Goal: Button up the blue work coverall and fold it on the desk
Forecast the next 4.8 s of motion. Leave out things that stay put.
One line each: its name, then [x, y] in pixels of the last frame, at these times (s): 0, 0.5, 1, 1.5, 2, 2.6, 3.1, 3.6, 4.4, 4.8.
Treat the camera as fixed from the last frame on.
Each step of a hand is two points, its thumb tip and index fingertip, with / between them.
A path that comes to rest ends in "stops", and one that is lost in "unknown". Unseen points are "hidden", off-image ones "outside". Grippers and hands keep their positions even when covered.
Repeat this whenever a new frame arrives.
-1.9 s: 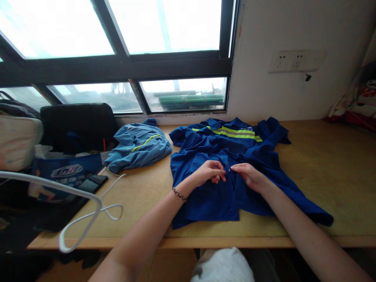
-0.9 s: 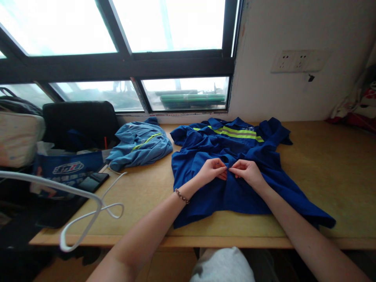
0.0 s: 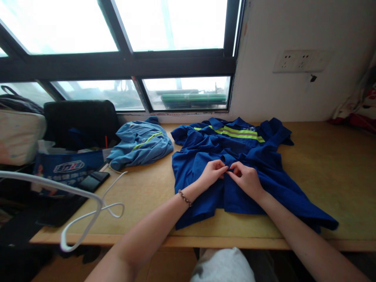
left hand: [231, 168]/[226, 170] [230, 166]/[224, 167] [229, 171]/[231, 158] [228, 166]/[228, 167] [235, 182]/[229, 188] [234, 180]/[224, 182] [239, 193]/[238, 188] [240, 190]/[233, 188] [238, 175]/[234, 171] [236, 172]/[231, 170]
right hand: [229, 172]/[231, 170] [229, 170]/[232, 167] [232, 170]/[237, 165] [231, 173]/[234, 166] [233, 165]/[237, 165] [232, 202]/[225, 178] [244, 166]/[245, 164] [247, 166]/[243, 158] [240, 167]/[237, 163] [241, 163]/[238, 161]

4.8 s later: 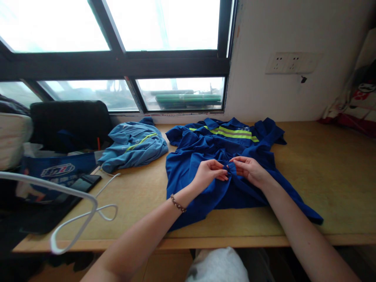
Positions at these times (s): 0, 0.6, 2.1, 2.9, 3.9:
left hand: [229, 172]/[224, 170] [227, 171]/[226, 168] [222, 173]/[220, 167] [222, 175]/[223, 168] [227, 170]/[223, 174]
right hand: [234, 163]/[231, 161] [228, 169]/[227, 165] [225, 171]/[222, 169] [223, 168]/[224, 168] [221, 179]/[220, 170]

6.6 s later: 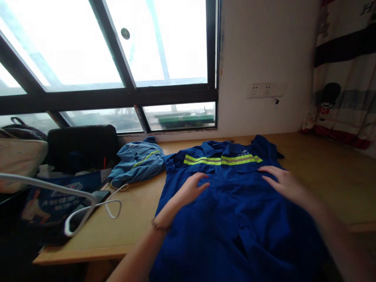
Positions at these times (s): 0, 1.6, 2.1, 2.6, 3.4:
dark blue work coverall with reflective stripes: [232, 205] [232, 194] hidden hidden [230, 194]
left hand: [208, 186]/[210, 180] [189, 153]/[191, 152] [189, 151]/[196, 152] [207, 161]/[215, 170] [194, 156]/[197, 154]
right hand: [265, 179]/[260, 172] [281, 137]/[271, 137] unknown

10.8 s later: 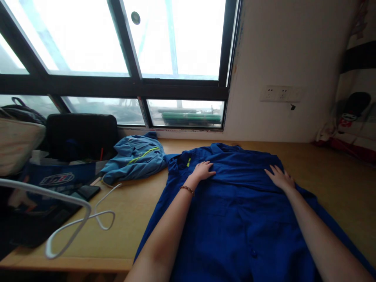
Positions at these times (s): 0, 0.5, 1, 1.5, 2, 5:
left hand: [215, 171]/[213, 164] [174, 159]/[173, 159] [163, 156]/[164, 150] [162, 153]/[163, 151] [141, 160]/[130, 159] [204, 163]/[195, 152]

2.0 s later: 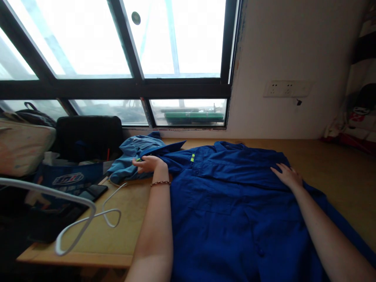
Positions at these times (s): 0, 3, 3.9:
left hand: [146, 160]/[135, 158] [208, 162]/[199, 150] [197, 159]/[193, 154]

